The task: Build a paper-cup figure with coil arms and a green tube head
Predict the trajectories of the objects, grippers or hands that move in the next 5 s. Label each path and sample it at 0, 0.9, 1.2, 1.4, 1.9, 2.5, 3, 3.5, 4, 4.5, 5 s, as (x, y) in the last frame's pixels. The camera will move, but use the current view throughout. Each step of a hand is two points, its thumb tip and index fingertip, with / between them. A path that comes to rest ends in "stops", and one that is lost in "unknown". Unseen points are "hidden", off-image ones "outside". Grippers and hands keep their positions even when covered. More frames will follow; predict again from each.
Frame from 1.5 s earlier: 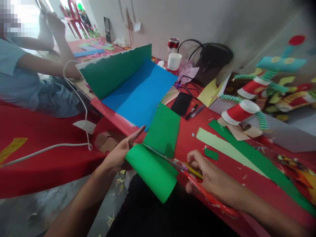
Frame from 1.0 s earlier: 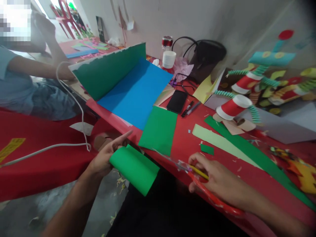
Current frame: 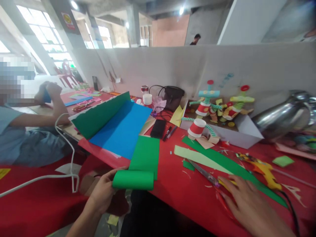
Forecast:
curled green paper sheet: (133, 180) (133, 175) (119, 141) (120, 143) (161, 170) (201, 174) (195, 151) (199, 157) (208, 156) (208, 146) (207, 141)
flat green paper rectangle: (145, 155) (138, 151) (133, 124) (132, 122) (134, 119) stops
scissors with yellow and red handles: (218, 183) (223, 178) stops
left hand: (130, 183)/(129, 169) (129, 175)/(127, 166) (119, 145)/(113, 136) (119, 147)/(113, 142) (155, 163)/(151, 154) (198, 148)/(195, 134) (188, 137)/(185, 135) (189, 148)/(196, 145) (190, 150)/(206, 152) (195, 146)/(193, 146) (196, 143)/(190, 140)
right hand: (222, 190)/(216, 178) (149, 156)/(153, 159) (142, 128)/(144, 129) (140, 124)/(141, 122) (187, 164)/(181, 154) (214, 150)/(209, 147) (214, 161)/(207, 162) (212, 153)/(212, 159) (220, 151)/(222, 159) (224, 149)/(228, 159) (221, 152)/(224, 163)

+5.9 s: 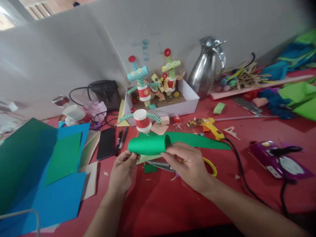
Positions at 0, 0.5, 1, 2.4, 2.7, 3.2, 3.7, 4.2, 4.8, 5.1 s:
curled green paper sheet: (149, 145) (152, 153) (148, 144) (148, 145) (155, 154) (148, 143) (134, 107) (132, 107) (139, 140) (141, 140)
left hand: (137, 153)/(134, 152) (134, 174)/(137, 175) (135, 160)/(137, 161) (133, 159)/(134, 160) (132, 173)/(128, 175) (127, 152)/(133, 155) (120, 115)/(124, 119) (117, 114)/(120, 117) (125, 150)/(117, 144) (127, 151)/(117, 147)
right hand: (164, 155)/(164, 158) (168, 147)/(166, 152) (166, 148)/(168, 151) (175, 143)/(170, 149) (179, 142)/(173, 148) (175, 140)/(169, 148) (152, 112)/(154, 118) (149, 113)/(152, 118) (156, 141)/(158, 140) (160, 143)/(161, 143)

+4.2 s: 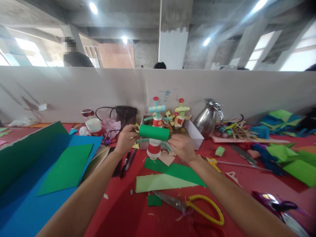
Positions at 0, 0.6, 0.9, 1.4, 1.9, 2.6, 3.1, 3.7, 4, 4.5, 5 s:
curled green paper sheet: (154, 133) (159, 163) (159, 163) (155, 133) (155, 135) (155, 132) (156, 132) (156, 130) (156, 131) (158, 140) (159, 168)
left hand: (140, 135)/(142, 138) (145, 169)/(138, 162) (145, 171)/(136, 165) (140, 135)/(140, 134) (141, 136)/(142, 136) (141, 134)/(143, 133) (141, 134)/(143, 133) (142, 132)/(143, 131) (142, 132)/(143, 131) (145, 147)/(140, 140) (149, 174)/(145, 170)
right hand: (168, 141)/(168, 146) (175, 166)/(175, 167) (177, 170)/(176, 170) (170, 141)/(169, 145) (168, 144)/(166, 146) (169, 141)/(168, 144) (170, 140)/(168, 143) (171, 138)/(169, 142) (171, 138)/(169, 142) (174, 146)/(174, 146) (175, 171)/(174, 169)

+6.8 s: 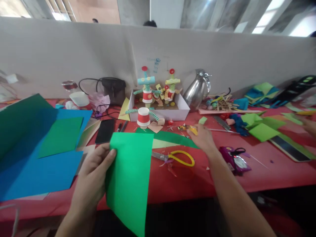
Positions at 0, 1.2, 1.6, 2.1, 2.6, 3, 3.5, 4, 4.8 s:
curled green paper sheet: (130, 178) (151, 204) (151, 205) (153, 205) (154, 200) (154, 199) (154, 201) (153, 206) (153, 203)
yellow hot glue gun: (192, 130) (158, 177) (153, 185) (152, 183) (162, 166) (164, 162) (153, 180) (147, 186) (177, 144)
left hand: (118, 154)/(118, 148) (143, 211)/(142, 197) (149, 212)/(150, 203) (149, 212)/(150, 203) (149, 210)/(150, 202) (149, 210)/(149, 201) (149, 212)/(150, 202) (148, 212)/(150, 202) (145, 215)/(145, 207)
right hand: (186, 131)/(188, 128) (155, 193)/(157, 182) (149, 199)/(151, 189) (150, 194)/(155, 191) (160, 176)/(166, 175) (163, 170)/(169, 170) (153, 189)/(158, 188) (146, 197)/(148, 189) (175, 150)/(178, 148)

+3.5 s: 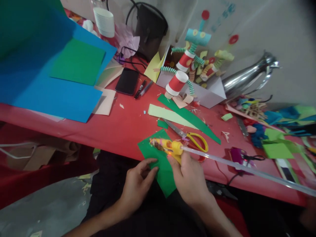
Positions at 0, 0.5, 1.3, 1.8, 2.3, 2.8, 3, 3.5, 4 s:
curled green paper sheet: (163, 163) (162, 166) (163, 164) (164, 102) (183, 88) (189, 112) (184, 108) (167, 105) (164, 107)
yellow hot glue gun: (169, 147) (164, 150) (205, 124) (220, 119) (224, 121) stops
left hand: (157, 169)/(157, 162) (157, 169)/(158, 163) (154, 170)/(154, 164) (150, 115)/(139, 104) (176, 86)/(178, 83) (176, 104)/(170, 111) (172, 106)/(169, 109) (156, 106)/(166, 110) (154, 103)/(150, 108)
right hand: (172, 153)/(174, 155) (165, 157)/(165, 152) (203, 129)/(203, 129) (220, 115)/(220, 118) (192, 94)/(186, 98) (200, 101)/(198, 99) (197, 102)/(194, 101) (186, 107)/(187, 103) (179, 108)/(182, 109)

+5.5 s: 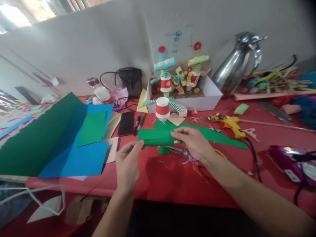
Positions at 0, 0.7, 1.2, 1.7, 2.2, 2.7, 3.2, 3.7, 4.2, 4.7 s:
curled green paper sheet: (156, 137) (156, 137) (157, 135) (165, 129) (166, 127) (167, 118) (165, 118) (163, 115) (160, 119) (164, 126)
left hand: (142, 141)/(143, 145) (142, 140)/(141, 144) (146, 138)/(144, 138) (157, 134)/(150, 132) (158, 131)/(149, 126) (155, 125)/(153, 125) (153, 127)/(150, 126) (152, 126)/(148, 125) (150, 129)/(154, 129) (159, 143)/(167, 141)
right hand: (170, 132)/(174, 133) (170, 133)/(174, 133) (171, 131)/(172, 129) (173, 132)/(172, 130) (174, 131)/(172, 128) (177, 124)/(176, 121) (180, 126)/(179, 128) (184, 124)/(181, 123) (176, 128)/(178, 116) (174, 138)/(169, 132)

